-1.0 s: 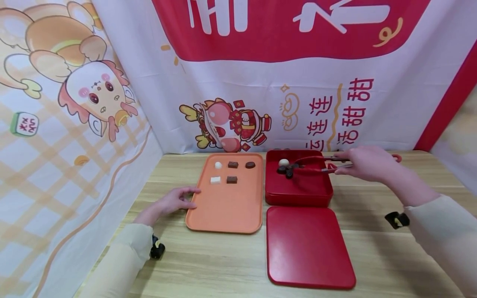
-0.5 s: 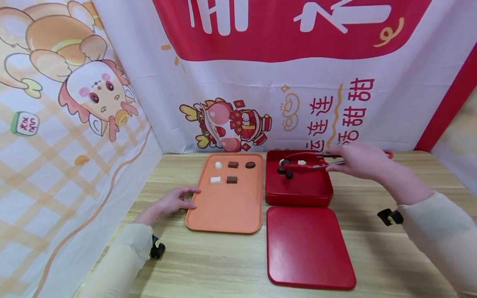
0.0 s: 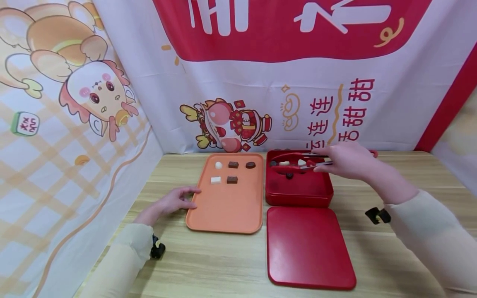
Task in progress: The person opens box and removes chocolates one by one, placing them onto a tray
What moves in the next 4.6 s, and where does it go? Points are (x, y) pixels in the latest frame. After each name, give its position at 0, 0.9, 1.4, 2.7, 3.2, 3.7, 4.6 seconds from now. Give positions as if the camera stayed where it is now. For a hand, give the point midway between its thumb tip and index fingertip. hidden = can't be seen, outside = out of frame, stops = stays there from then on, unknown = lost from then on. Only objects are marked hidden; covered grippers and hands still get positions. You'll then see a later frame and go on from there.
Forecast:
red kitchen tongs: (312, 161) (283, 167) (274, 170) (268, 165) (268, 164) (274, 159) (317, 160)
round dark chocolate: (274, 163) (252, 174) (248, 178) stops
right hand: (310, 164) (283, 169) (275, 172) (270, 164) (268, 163) (273, 158) (316, 159)

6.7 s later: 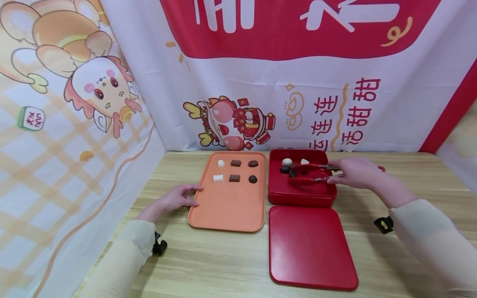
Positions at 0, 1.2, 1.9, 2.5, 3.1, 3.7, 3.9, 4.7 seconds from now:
red kitchen tongs: (325, 173) (329, 171) (327, 161) (301, 164) (277, 175) (256, 182) (251, 185) (240, 187)
oval dark chocolate: (292, 173) (294, 168) (287, 158) (264, 164) (242, 178) (226, 187) (223, 191) (214, 194)
right hand: (322, 175) (327, 174) (325, 164) (303, 166) (278, 177) (258, 184) (253, 187) (242, 190)

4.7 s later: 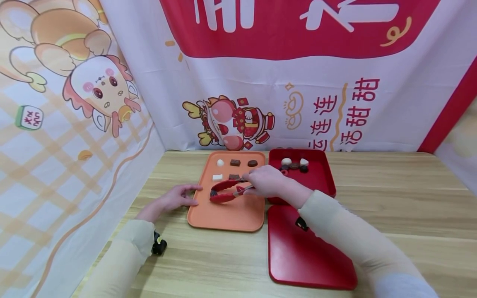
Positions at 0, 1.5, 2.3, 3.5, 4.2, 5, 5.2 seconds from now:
red kitchen tongs: (240, 187) (272, 173) (318, 164) (312, 170) (311, 173) (318, 164) (319, 161)
heart-shaped dark chocolate: hidden hidden hidden (284, 171) (280, 174) (282, 163) (281, 160)
right hand: (242, 190) (274, 175) (318, 166) (314, 172) (313, 174) (318, 167) (319, 164)

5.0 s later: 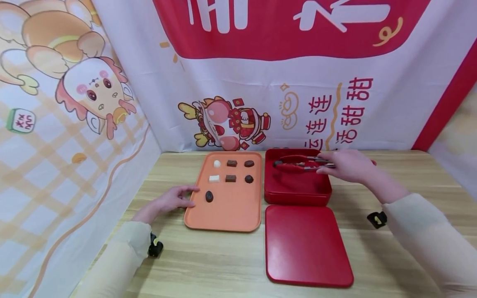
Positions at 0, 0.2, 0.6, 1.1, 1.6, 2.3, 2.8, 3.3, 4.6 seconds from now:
red kitchen tongs: (313, 163) (314, 161) (305, 160) (292, 167) (279, 173) (265, 181) (258, 186) (258, 189) (292, 169)
heart-shaped dark chocolate: (278, 163) (277, 160) (268, 160) (255, 167) (244, 176) (234, 186) (230, 193) stops
right hand: (314, 166) (315, 164) (308, 164) (296, 168) (280, 173) (267, 183) (261, 188) (261, 191) (292, 170)

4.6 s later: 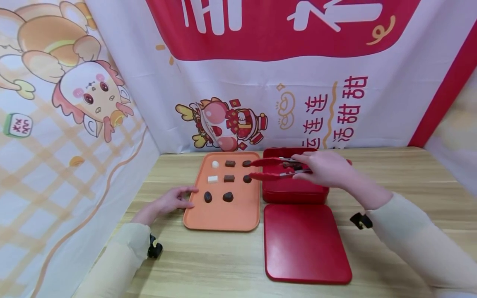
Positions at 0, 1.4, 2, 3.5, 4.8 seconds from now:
red kitchen tongs: (288, 168) (326, 165) (324, 168) (322, 168) (297, 171)
round dark chocolate: (298, 166) (298, 166) (295, 169) (290, 168) (261, 175)
right hand: (289, 169) (325, 166) (323, 171) (323, 171) (299, 173)

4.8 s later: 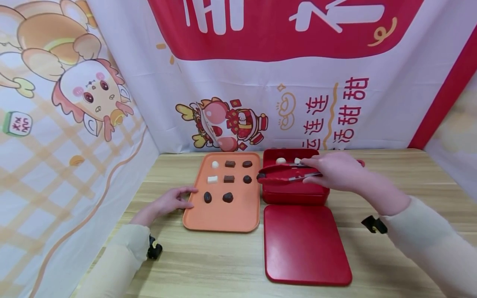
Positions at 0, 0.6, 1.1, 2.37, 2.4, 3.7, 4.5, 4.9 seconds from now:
red kitchen tongs: (298, 172) (279, 182) (271, 184) (265, 181) (265, 181) (301, 165) (324, 164) (321, 164)
round dark chocolate: (262, 175) (248, 188) (245, 193) stops
right hand: (300, 174) (282, 182) (274, 185) (268, 180) (269, 180) (303, 166) (322, 167) (319, 170)

